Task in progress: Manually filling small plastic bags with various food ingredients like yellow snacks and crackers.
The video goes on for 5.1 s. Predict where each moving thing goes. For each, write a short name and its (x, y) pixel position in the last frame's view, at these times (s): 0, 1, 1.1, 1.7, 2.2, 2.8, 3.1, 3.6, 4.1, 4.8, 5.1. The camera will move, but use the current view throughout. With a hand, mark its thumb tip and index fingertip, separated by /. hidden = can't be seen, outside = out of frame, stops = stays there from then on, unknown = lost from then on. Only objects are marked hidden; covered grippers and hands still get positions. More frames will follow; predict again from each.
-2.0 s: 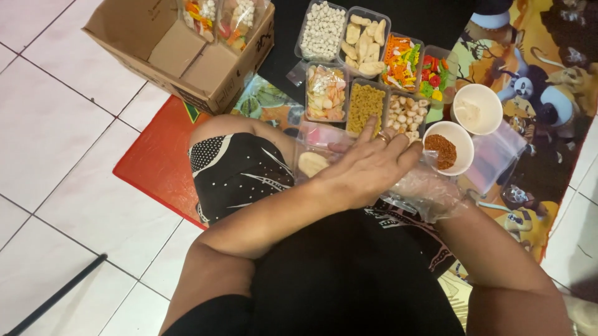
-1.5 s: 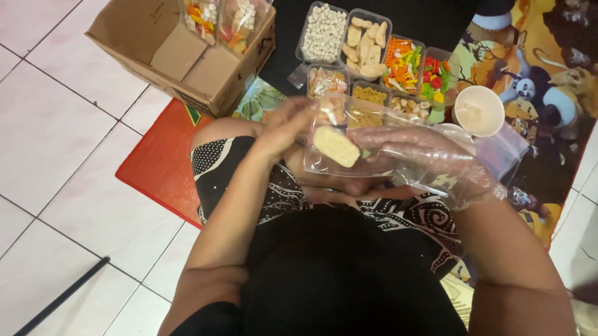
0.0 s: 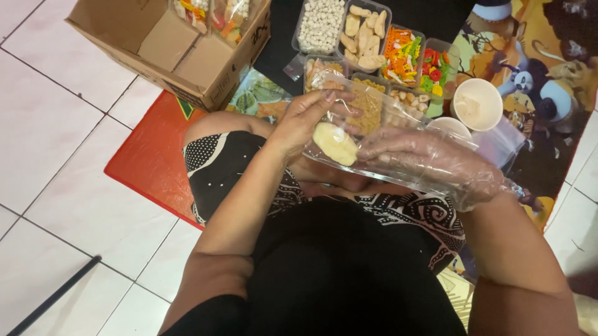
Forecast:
large clear plastic bag: (388, 138) (393, 134) (396, 137) (399, 133) (400, 134) (394, 137) (393, 143) (381, 140) (364, 157) (360, 153) (350, 162)
pale yellow oval cracker: (335, 144) (345, 146) (348, 146) (353, 135) (355, 134) (348, 146) (341, 149) (332, 145) (323, 152) (332, 158) (323, 168)
left hand: (330, 94)/(351, 95) (346, 124)/(346, 111) (346, 122)/(348, 107) (351, 108)/(346, 95) (354, 108)/(352, 101) (341, 126)/(357, 112) (343, 123)/(345, 123) (324, 124)/(330, 119) (311, 133)/(316, 128) (316, 149)/(277, 107) (322, 202)/(332, 127)
right hand: (380, 159)/(361, 155) (389, 149)/(368, 151) (388, 151)/(370, 155) (391, 145)/(373, 145) (402, 160)/(376, 141) (403, 156)/(383, 153) (419, 131)/(366, 151) (439, 175)/(403, 163) (413, 178)/(400, 164) (414, 176)/(405, 166) (398, 180)/(388, 169)

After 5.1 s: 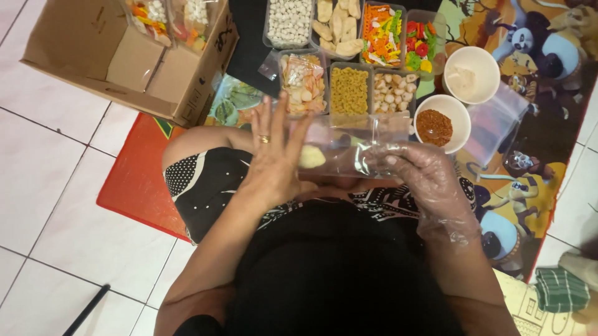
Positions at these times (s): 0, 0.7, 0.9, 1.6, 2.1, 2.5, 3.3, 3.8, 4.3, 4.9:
large clear plastic bag: (336, 146) (327, 152) (325, 148) (294, 108) (271, 59) (269, 60) (269, 57) (260, 71) (260, 64) (260, 64)
pale yellow oval cracker: (308, 157) hidden hidden hidden hidden hidden hidden hidden (253, 73) (253, 73)
left hand: (316, 188)/(311, 110) (327, 187)/(325, 122) (325, 184)/(320, 122) (299, 143)/(264, 88) (289, 99)/(248, 48) (276, 99)/(247, 43) (266, 93)/(260, 32) (264, 108)/(260, 48) (254, 136)/(245, 135) (280, 156)/(267, 150)
right hand: (389, 160)/(377, 149) (363, 175)/(353, 167) (365, 178)/(359, 165) (410, 117)/(407, 109) (391, 119)/(388, 113) (387, 117)/(386, 109) (365, 126)/(364, 119) (361, 128)/(359, 120) (369, 127)/(371, 123) (369, 132)/(372, 127)

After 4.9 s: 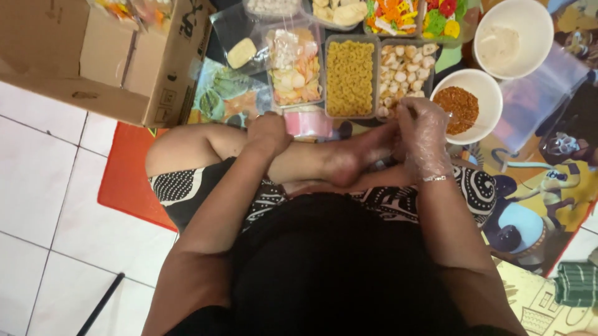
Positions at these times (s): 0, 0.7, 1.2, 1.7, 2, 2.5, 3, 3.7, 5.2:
stack of small pink-striped zip bags: (307, 124) (318, 126) (324, 126) (321, 125) (323, 126) (325, 131) (325, 148) (315, 157) hidden
small clear zip bag: hidden hidden hidden hidden hidden hidden hidden (335, 131) (347, 124)
left hand: (290, 136)/(276, 126) (311, 124)/(288, 118) (318, 121)/(309, 110) (316, 122)/(313, 107) (317, 123)/(314, 106) (308, 116)/(320, 104) (314, 146)/(330, 111) (329, 142)/(334, 129) (341, 112)/(343, 103)
right hand: (397, 109)/(400, 104) (346, 125)/(347, 122) (346, 123)/(357, 126) (351, 125)/(351, 115) (348, 127)/(347, 122) (348, 125)/(352, 117) (345, 130)/(352, 123) (342, 135)/(345, 127) (366, 110)/(366, 108)

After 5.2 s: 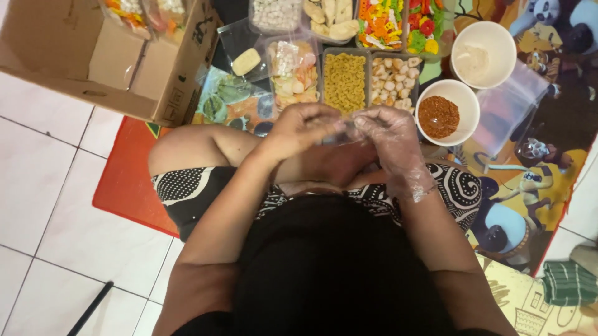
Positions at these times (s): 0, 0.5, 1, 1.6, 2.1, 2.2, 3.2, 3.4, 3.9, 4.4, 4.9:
small clear zip bag: (340, 132) (325, 129) (322, 125) (337, 121) (334, 128) (336, 130) (328, 133) stops
left hand: (335, 120)/(337, 113) (338, 138)/(335, 119) (344, 121)/(319, 113) (332, 123)/(336, 118) (341, 124)/(338, 125) (342, 128)/(338, 128) (332, 128)/(330, 123) (329, 128)/(328, 124) (327, 122)/(325, 115) (332, 129)/(328, 127) (335, 133)/(334, 130)
right hand: (357, 119)/(357, 118) (342, 134)/(345, 137) (341, 129)/(350, 138) (331, 134)/(337, 125) (332, 134)/(336, 134) (334, 133)/(336, 136) (334, 137)/(333, 130) (333, 138)/(331, 130) (330, 138)/(330, 128) (330, 140)/(335, 137) (335, 137)/(336, 142)

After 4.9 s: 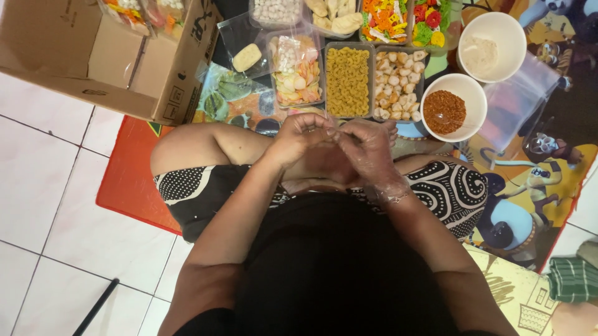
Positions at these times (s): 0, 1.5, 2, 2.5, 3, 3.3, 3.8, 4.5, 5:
small clear zip bag: (329, 130) (336, 133) (337, 134) (332, 138) (345, 142) (345, 143) (347, 150) (347, 148) (340, 147)
left hand: (335, 129)/(334, 126) (336, 137)/(335, 139) (337, 134)/(334, 141) (338, 143)/(336, 125) (332, 149)/(338, 134) (343, 147)/(337, 140) (347, 159)/(339, 150) (346, 160)/(343, 147) (344, 154)/(340, 147)
right hand: (335, 134)/(336, 138) (337, 136)/(340, 136) (337, 138)/(342, 138) (339, 132)/(338, 135) (337, 147)/(347, 145) (338, 151)/(346, 148) (351, 154)/(352, 151) (343, 164)/(344, 157) (352, 145)/(348, 141)

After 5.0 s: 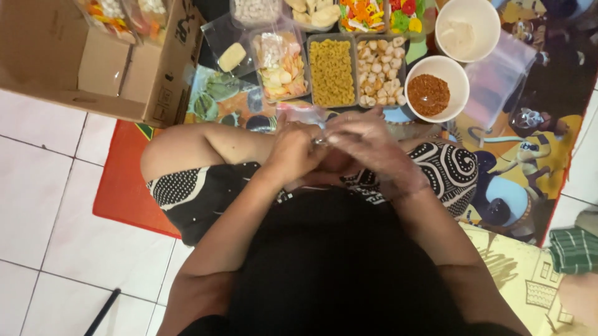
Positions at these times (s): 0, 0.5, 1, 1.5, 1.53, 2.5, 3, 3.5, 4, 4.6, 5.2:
small clear zip bag: (320, 142) (319, 110) (328, 106) (331, 107) (331, 107) (337, 107) (336, 115) (338, 111) (339, 129) (326, 110) (324, 103)
small round tan snack piece: hidden hidden hidden hidden hidden (344, 99) (338, 111) (336, 124) (335, 137) hidden hidden
left hand: (325, 150)/(321, 143) (328, 115)/(322, 112) (336, 111)/(329, 107) (338, 116)/(334, 107) (337, 116)/(334, 107) (339, 118)/(333, 110) (348, 123)/(336, 115) (357, 128)/(348, 110) (340, 118)/(349, 104) (331, 125)/(333, 105) (329, 116)/(326, 99)
right hand: (328, 138)/(325, 135) (385, 93)/(390, 79) (366, 86)/(370, 85) (372, 86)/(370, 87) (373, 88)/(371, 88) (346, 105)/(350, 89) (342, 114)/(345, 102) (340, 109)/(340, 117) (342, 121)/(347, 128) (335, 98)/(333, 104) (371, 68)/(388, 63)

